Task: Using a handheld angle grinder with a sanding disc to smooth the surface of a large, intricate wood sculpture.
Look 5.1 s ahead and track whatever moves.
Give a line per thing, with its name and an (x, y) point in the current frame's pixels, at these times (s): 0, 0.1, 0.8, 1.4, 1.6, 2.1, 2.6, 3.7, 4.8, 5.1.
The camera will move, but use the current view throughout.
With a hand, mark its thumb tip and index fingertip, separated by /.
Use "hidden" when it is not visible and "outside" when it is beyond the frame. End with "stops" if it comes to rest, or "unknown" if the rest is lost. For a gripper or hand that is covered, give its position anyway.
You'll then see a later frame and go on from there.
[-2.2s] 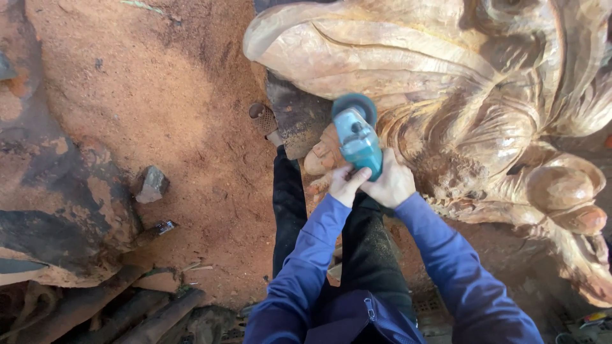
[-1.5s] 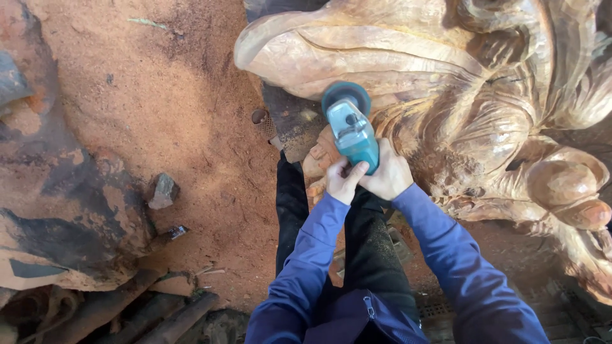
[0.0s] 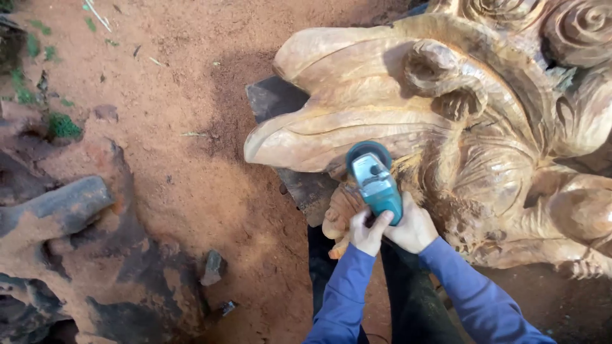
teal angle grinder with sanding disc: (377, 188) (384, 189) (392, 190) (405, 185) (397, 188) (382, 196) (356, 206) (379, 216) (402, 207) (384, 209)
left hand: (394, 211)/(386, 215) (400, 211)/(390, 217) (407, 216)/(395, 223) (422, 209)/(410, 216) (416, 213)/(401, 217) (395, 217)/(387, 220) (370, 224)/(368, 229) (390, 241)/(388, 240) (412, 233)/(406, 229) (401, 231)/(394, 233)
right hand: (382, 217)/(396, 206) (388, 218)/(403, 208) (395, 222)/(408, 211) (405, 214)/(415, 207) (401, 217)/(412, 209) (381, 222)/(397, 216) (360, 235)/(379, 220) (386, 247)/(409, 226) (401, 238)/(422, 222) (385, 237)/(403, 223)

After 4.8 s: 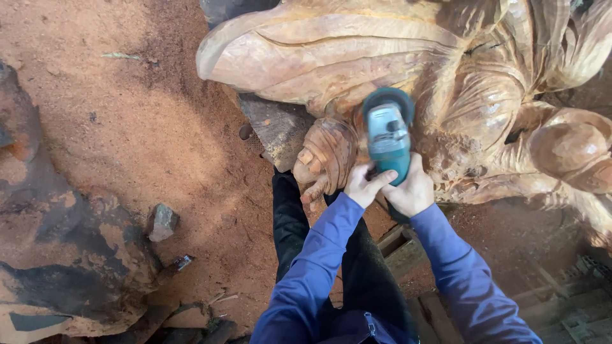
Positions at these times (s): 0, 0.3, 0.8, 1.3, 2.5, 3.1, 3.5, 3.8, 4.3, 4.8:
teal angle grinder with sanding disc: (389, 144) (372, 146) (373, 149) (376, 160) (382, 150) (377, 171) (388, 157) (391, 152) (397, 145) (382, 159)
left hand: (402, 170)/(393, 167) (392, 168)/(381, 171) (390, 170)/(378, 171) (387, 186)/(384, 184) (394, 175)/(384, 173) (392, 193)/(384, 194) (400, 181)/(395, 178) (400, 175)/(394, 174) (406, 168)/(395, 170) (389, 180)/(389, 179)
right hand: (384, 178)/(405, 162) (370, 176)/(388, 162) (374, 179)/(387, 163) (377, 191)/(395, 172) (380, 179)/(391, 166) (380, 198)/(395, 185) (384, 186)/(404, 170) (385, 181)/(405, 167) (388, 175)/(408, 162) (382, 192)/(403, 169)

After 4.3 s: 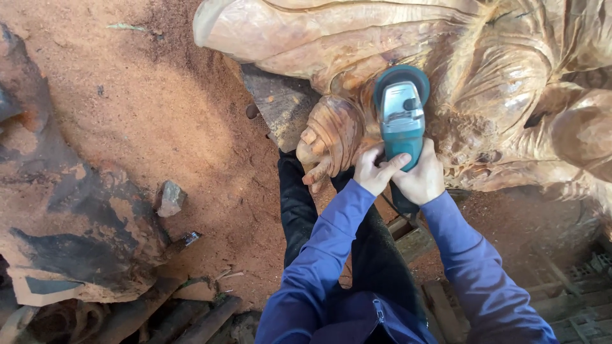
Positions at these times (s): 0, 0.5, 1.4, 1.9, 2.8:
teal angle grinder with sanding disc: (403, 127) (386, 142) (391, 207) (395, 280) (505, 295)
left hand: (410, 152)/(399, 154) (392, 166)/(392, 165) (386, 285)/(371, 264) (369, 333)/(365, 316) outside/(473, 332)
right hand: (390, 159)/(413, 147) (384, 177)/(408, 154) (384, 255)/(388, 217) (385, 319)/(387, 289) (489, 311)/(474, 288)

